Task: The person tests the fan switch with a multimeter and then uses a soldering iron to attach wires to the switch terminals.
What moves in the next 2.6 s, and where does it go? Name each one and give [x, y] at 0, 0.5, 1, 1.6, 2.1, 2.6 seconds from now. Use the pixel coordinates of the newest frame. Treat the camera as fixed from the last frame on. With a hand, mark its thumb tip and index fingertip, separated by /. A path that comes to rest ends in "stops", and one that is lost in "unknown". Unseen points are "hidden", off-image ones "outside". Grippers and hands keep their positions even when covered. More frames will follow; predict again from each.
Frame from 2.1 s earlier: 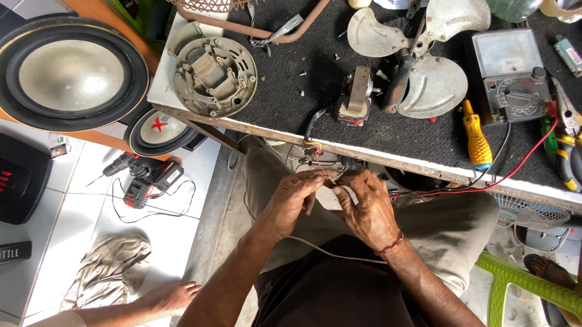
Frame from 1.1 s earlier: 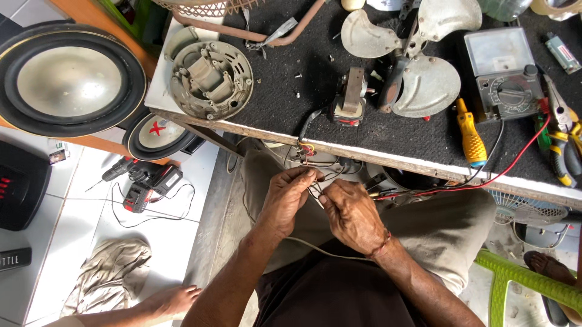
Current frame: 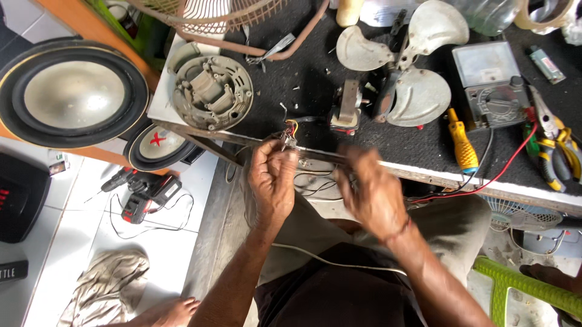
small metal fan switch with coloured wires: [287, 143] [270, 139] [325, 131] [336, 139] [305, 124] [305, 125]
small rusty fan motor: [346, 105] [344, 100] [338, 73] [351, 72] stops
left hand: [292, 155]/[283, 147] [278, 146]/[267, 133] [318, 137]/[320, 122] [322, 146]/[324, 139] [296, 136]/[295, 129] [294, 135]/[289, 123]
right hand: [336, 172]/[341, 152] [328, 128]/[334, 87] [358, 91]/[345, 56] [337, 134]/[334, 124] [425, 143]/[425, 120] outside

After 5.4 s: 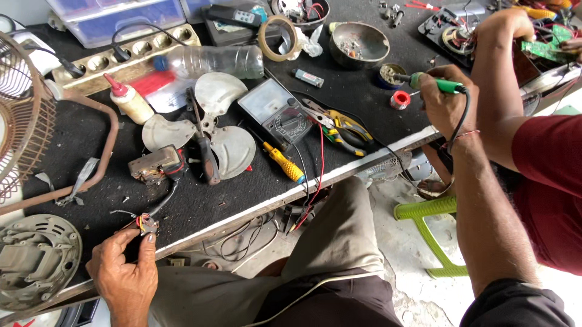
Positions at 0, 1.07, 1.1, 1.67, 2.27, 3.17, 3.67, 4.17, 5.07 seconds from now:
green soldering iron: [427, 83] [282, 248] [271, 257] [244, 269] [243, 263] [244, 270] [227, 271] [217, 268] [215, 270]
small metal fan switch with coloured wires: [147, 225] [153, 232] [152, 235] [151, 241] stops
left hand: [151, 235]/[136, 232] [160, 241]/[146, 232] [159, 243]/[146, 233] [144, 251]/[142, 238] [143, 248]/[144, 241] [142, 251]/[161, 234] [132, 249]/[157, 229] stops
right hand: [421, 75]/[424, 78] [317, 263]/[316, 240] [306, 271]/[304, 250] [276, 280]/[273, 262] [272, 279]/[267, 258] [270, 286]/[265, 266] [249, 290]/[245, 271] [239, 288]/[234, 269] [234, 289]/[224, 274]

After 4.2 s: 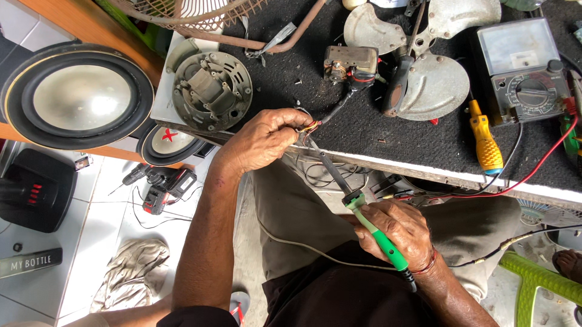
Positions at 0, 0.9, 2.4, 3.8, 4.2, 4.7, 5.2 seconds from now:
green soldering iron: [356, 203] [351, 202] [346, 202] [363, 219] [362, 217] [357, 217] [350, 215]
small metal fan switch with coloured wires: [303, 135] [303, 136] [302, 135] [298, 144] [310, 148] stops
left hand: [288, 134]/[313, 128] [288, 135]/[313, 127] [288, 135]/[312, 126] [296, 146]/[296, 138] [309, 157]/[303, 143] [309, 156]/[299, 146] [305, 158]/[296, 147]
right hand: [358, 231]/[364, 212] [350, 228]/[352, 210] [346, 225]/[347, 209] [364, 248]/[367, 231] [363, 248]/[367, 228] [359, 244]/[364, 227] [351, 242]/[355, 227]

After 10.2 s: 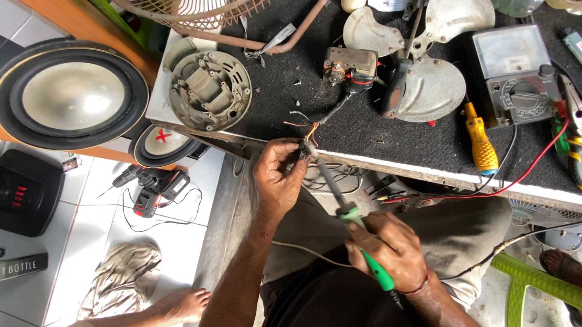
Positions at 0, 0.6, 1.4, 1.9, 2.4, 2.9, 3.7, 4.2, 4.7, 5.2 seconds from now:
green soldering iron: [349, 215] [350, 220] [343, 218] [343, 219] [346, 215] [347, 214] [351, 218] [378, 221] [355, 226] [366, 225]
left hand: [306, 157]/[297, 148] [306, 158]/[296, 147] [306, 158]/[298, 148] [307, 158]/[299, 148] [305, 158]/[299, 148] [307, 158]/[299, 148] [303, 160]/[294, 146] [322, 159]/[301, 146] [303, 159]/[299, 147] [304, 158]/[299, 145]
right hand: [349, 245]/[351, 229] [351, 245]/[358, 227] [345, 242]/[341, 232] [345, 243]/[343, 230] [347, 243]/[346, 224] [349, 243]/[350, 224] [355, 247]/[357, 227] [380, 252]/[390, 231] [356, 256]/[362, 236] [367, 251]/[370, 234]

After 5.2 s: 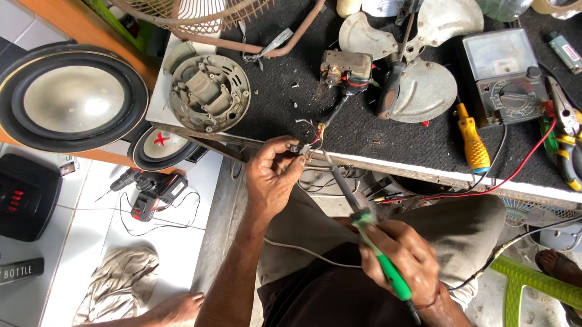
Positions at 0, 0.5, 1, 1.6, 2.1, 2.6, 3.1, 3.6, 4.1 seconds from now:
green soldering iron: [364, 221] [368, 221] [368, 220] [355, 212] [359, 214] [347, 213] [345, 210] stops
small metal fan switch with coloured wires: [303, 150] [294, 138] [294, 140] [308, 149] stops
left hand: [302, 156]/[297, 144] [292, 144]/[287, 136] [297, 145]/[291, 132] [311, 157]/[301, 147] [306, 157]/[302, 148] [305, 159]/[301, 156] [303, 157]/[302, 153] stops
right hand: [365, 246]/[367, 229] [370, 252]/[378, 231] [372, 250]/[378, 228] [356, 239]/[363, 218] [360, 241]/[367, 219] [349, 241]/[352, 220] [344, 240]/[349, 218] stops

